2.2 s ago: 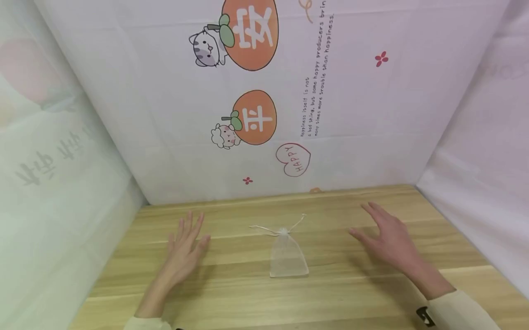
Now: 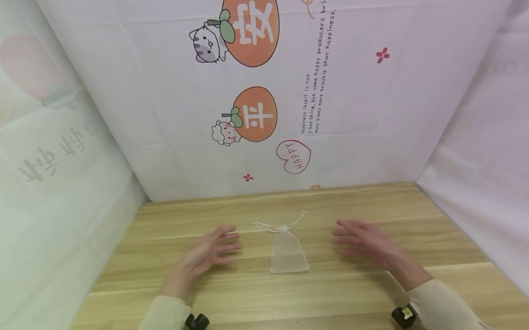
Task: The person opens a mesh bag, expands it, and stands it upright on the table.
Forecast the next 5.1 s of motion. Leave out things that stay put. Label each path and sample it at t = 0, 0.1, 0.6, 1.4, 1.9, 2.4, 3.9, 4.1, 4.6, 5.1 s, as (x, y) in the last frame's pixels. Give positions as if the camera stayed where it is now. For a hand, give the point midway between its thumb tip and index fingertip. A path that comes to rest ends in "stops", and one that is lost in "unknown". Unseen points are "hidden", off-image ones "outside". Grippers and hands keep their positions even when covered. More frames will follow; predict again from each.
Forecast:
left hand: (235, 228) (241, 228) (263, 227) (282, 234) (286, 236) (287, 232) (288, 230) stops
right hand: (346, 222) (341, 224) (318, 228) (301, 233) (297, 233) (298, 231) (295, 232) (295, 231) (298, 231) (300, 231)

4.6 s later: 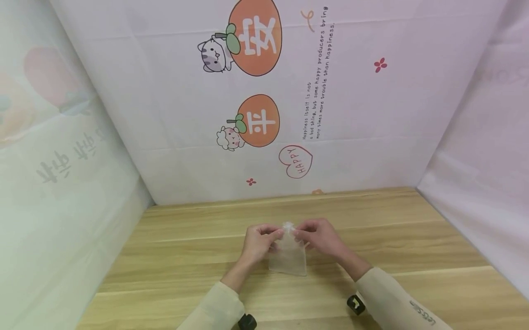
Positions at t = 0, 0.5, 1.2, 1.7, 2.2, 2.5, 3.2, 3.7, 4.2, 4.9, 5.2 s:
left hand: (288, 230) (287, 230) (285, 231) (283, 228) (282, 228) (280, 225) stops

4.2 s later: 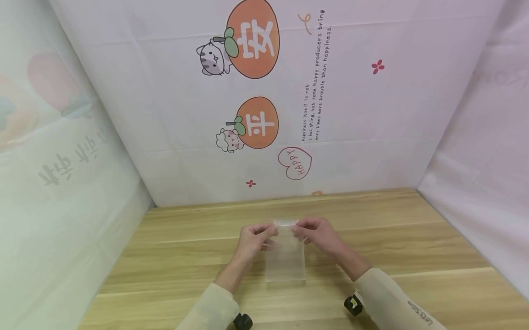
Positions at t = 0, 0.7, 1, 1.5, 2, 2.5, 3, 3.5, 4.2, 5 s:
right hand: (298, 231) (300, 230) (301, 227) (302, 225) (303, 225) (304, 224) (304, 209) (295, 219) (295, 226) (298, 228)

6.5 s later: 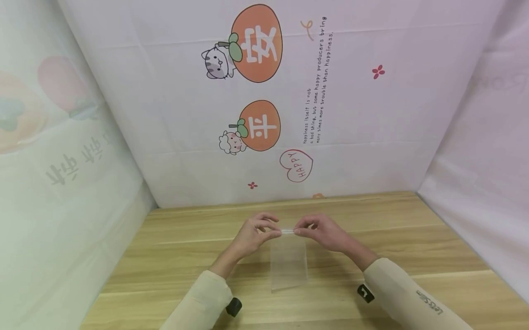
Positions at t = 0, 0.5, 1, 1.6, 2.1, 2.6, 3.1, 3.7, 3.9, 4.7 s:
white mesh drawstring bag: (288, 259) (287, 260) (288, 260) (288, 262) (288, 254) (290, 252) (287, 251) (285, 251) (285, 250) (290, 244)
left hand: (286, 234) (284, 234) (283, 234) (281, 238) (282, 229) (278, 223) stops
right hand: (300, 233) (302, 233) (303, 234) (303, 235) (301, 227) stops

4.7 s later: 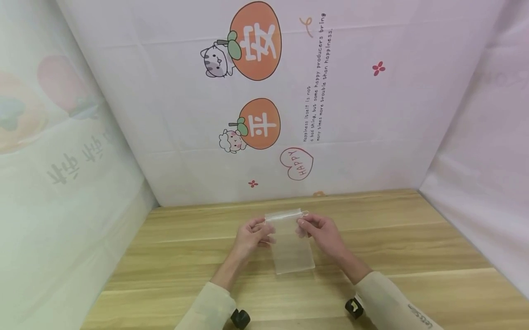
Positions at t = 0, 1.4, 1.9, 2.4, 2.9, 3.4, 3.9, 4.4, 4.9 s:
white mesh drawstring bag: (290, 242) (287, 233) (287, 229) (289, 239) (288, 244) (287, 241) (286, 241) (289, 245) (287, 252)
left hand: (276, 223) (279, 227) (283, 237) (283, 238) (283, 236) (280, 232) (282, 235) (269, 227) (281, 229)
right hand: (303, 222) (302, 233) (304, 232) (307, 233) (318, 229) (308, 237) (302, 241) stops

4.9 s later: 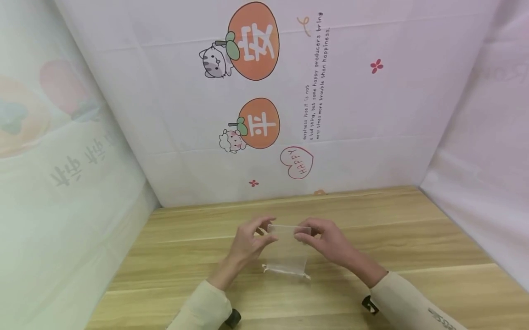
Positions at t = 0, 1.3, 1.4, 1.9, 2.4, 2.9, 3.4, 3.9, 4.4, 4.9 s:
right hand: (301, 237) (300, 224) (299, 223) (300, 224) (301, 225) (302, 226) (297, 228) (300, 224) stops

